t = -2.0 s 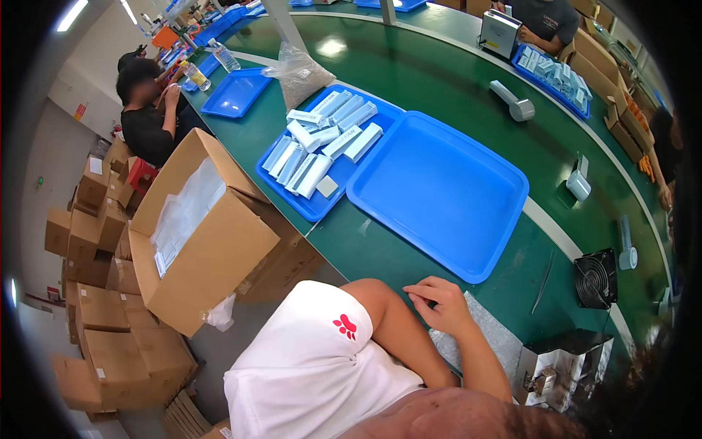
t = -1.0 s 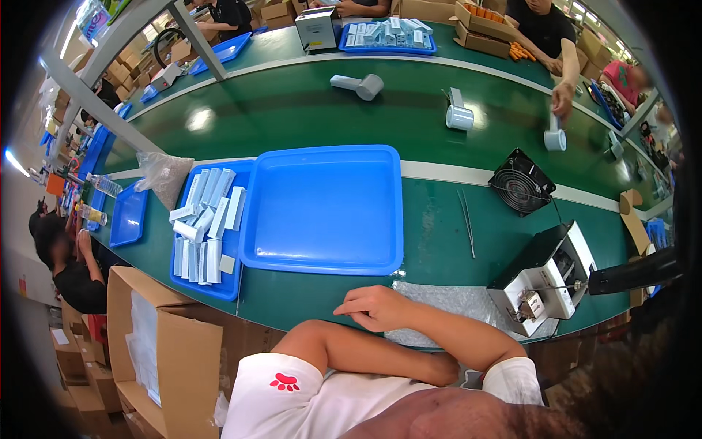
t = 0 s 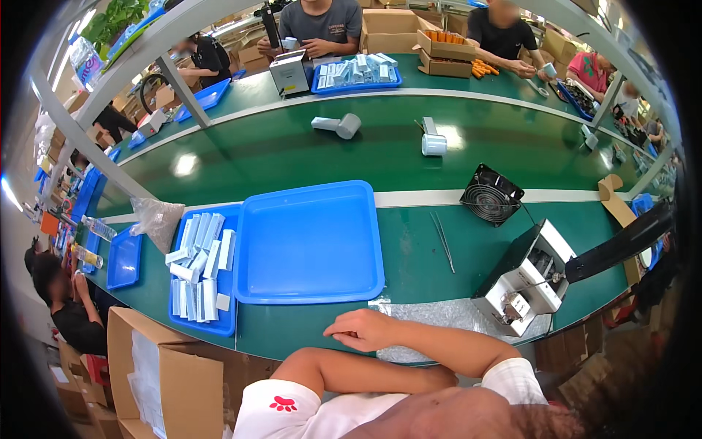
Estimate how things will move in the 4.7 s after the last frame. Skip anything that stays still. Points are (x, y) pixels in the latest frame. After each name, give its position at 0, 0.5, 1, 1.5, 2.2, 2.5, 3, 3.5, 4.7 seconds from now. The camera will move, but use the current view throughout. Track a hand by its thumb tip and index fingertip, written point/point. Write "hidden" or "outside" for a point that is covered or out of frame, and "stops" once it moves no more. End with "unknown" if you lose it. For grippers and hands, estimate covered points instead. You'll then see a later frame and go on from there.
light blue handheld fan housing: (290, 44) (290, 44) (290, 44) (290, 44) (220, 156) (223, 159) (264, 91) (245, 172) (251, 251)
left hand: (441, 393)/(440, 393) (439, 398)/(443, 391) (440, 394)/(443, 388) (454, 401)/(457, 395) (227, 169)/(224, 152) (225, 173)/(218, 163) (245, 89)/(255, 86) (231, 171)/(243, 158) (234, 248)/(253, 222)
right hand: (339, 338)/(329, 336) (342, 333)/(331, 333) (348, 332)/(331, 334) (345, 334)/(333, 334) (350, 342)/(333, 339) (347, 342)/(331, 338) (342, 336)/(332, 336) (336, 334)/(330, 332) (613, 258)/(640, 248)

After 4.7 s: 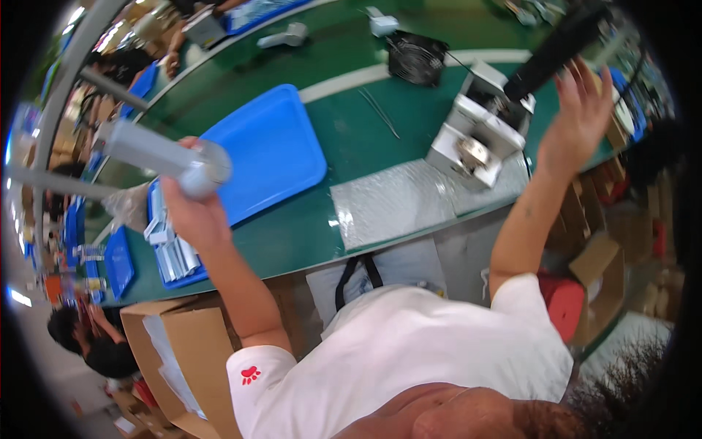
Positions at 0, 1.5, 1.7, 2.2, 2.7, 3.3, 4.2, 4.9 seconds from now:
light blue handheld fan housing: (175, 160) (403, 177) (403, 176) (406, 182) (407, 172) (416, 180) (417, 188) (419, 188)
black electric screwdriver: (554, 53) (522, 109) (518, 109) (529, 122) (587, 121) (568, 146) (550, 152) (558, 101)
left hand: (168, 170)/(181, 144) (393, 188)/(403, 182) (394, 189)/(404, 182) (397, 192)/(406, 184) (387, 186)/(396, 178) (396, 190)/(405, 182) stops
right hand: (567, 76)/(601, 70) (580, 64)/(523, 30) (571, 61)/(518, 35) (593, 85)/(532, 49) (646, 103)/(602, 49) (606, 111)/(568, 64) (602, 146)/(551, 82) (567, 61)/(549, 36)

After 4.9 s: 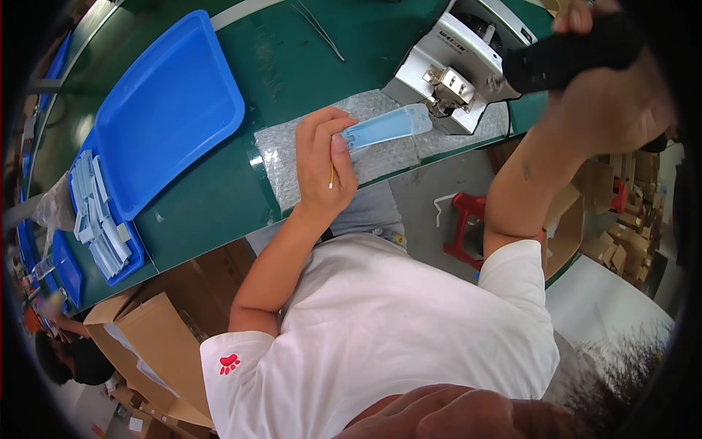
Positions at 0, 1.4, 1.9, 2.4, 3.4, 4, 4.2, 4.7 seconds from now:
light blue handheld fan housing: (373, 131) (378, 131) (230, 19) outside stops
black electric screwdriver: (573, 54) (554, 101) (623, 91) (598, 7) (608, 27) stops
left hand: (339, 134)/(351, 124) (340, 132)/(355, 122) (208, 18)/(233, 18) outside unknown

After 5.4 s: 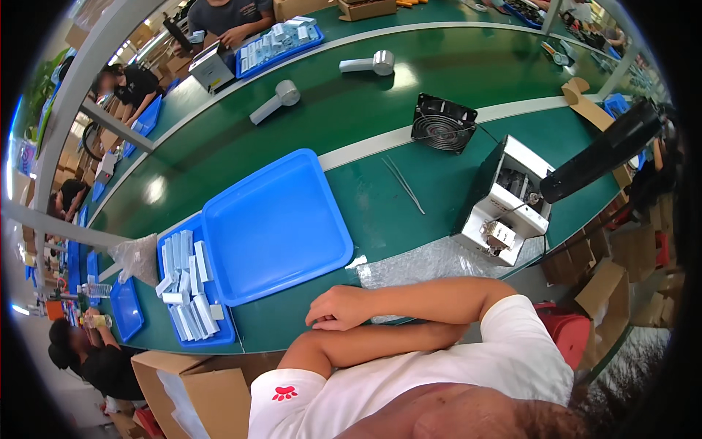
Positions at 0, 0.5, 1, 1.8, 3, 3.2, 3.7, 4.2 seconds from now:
light blue handheld fan housing: hidden (168, 150) (168, 150) (174, 181) (433, 277) (461, 292) (456, 287) (442, 290)
black electric screwdriver: (601, 154) (601, 154) (601, 154) (601, 154) (571, 152) (579, 177) (571, 204) (543, 211)
left hand: (459, 347)/(467, 342) (467, 343)/(474, 337) (479, 332)/(484, 323) (197, 166)/(178, 159) (393, 254)/(401, 247) (423, 270)/(427, 261) stops
right hand: (320, 329)/(314, 326) (321, 325)/(314, 325) (325, 322)/(318, 323) (322, 321)/(314, 321) (602, 115)/(625, 122) (637, 140)/(639, 117) (635, 181)/(624, 145) (626, 208)/(583, 151)

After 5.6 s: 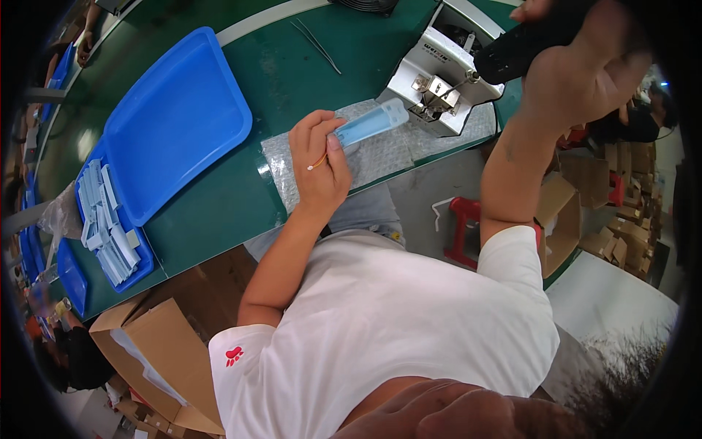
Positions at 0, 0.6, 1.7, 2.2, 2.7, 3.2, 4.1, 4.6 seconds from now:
light blue handheld fan housing: (362, 127) (367, 130) (364, 128) (358, 122) (368, 129) (367, 127) (301, 92) (176, 5)
black electric screwdriver: (537, 40) (508, 68) (506, 86) (552, 49) (543, 87) (505, 68) (623, 108) (578, 5)
left hand: (332, 136)/(341, 123) (331, 135)/(343, 124) (333, 133)/(342, 124) (328, 132)/(338, 121) (332, 135)/(344, 123) (333, 134)/(345, 122) (272, 101)/(296, 99) outside/(181, 2)

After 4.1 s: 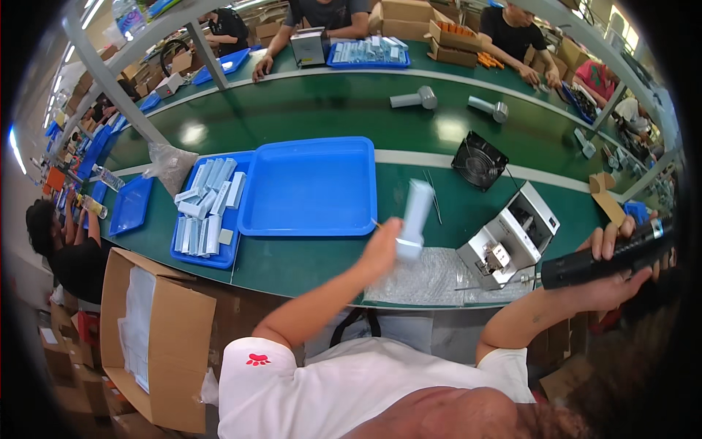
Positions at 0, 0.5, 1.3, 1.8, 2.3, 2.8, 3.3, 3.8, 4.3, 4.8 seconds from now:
light blue handheld fan housing: (414, 226) (355, 105) (364, 97) stops
black electric screwdriver: (605, 257) (590, 193) stops
left hand: (395, 222)/(408, 229) (361, 102)/(360, 105) (432, 343)/(440, 340) (446, 351)/(442, 350) (450, 358)/(456, 354) (437, 361)/(460, 355) (437, 365)/(459, 357) (438, 365)/(454, 360) (442, 363)/(450, 361) (446, 359)/(451, 360)
right hand: (646, 274)/(638, 212) (565, 210)/(606, 209) (338, 244)/(330, 234) (338, 265)/(331, 260) (336, 269)/(329, 263) (335, 270)/(329, 267) (336, 272)/(330, 267) stops

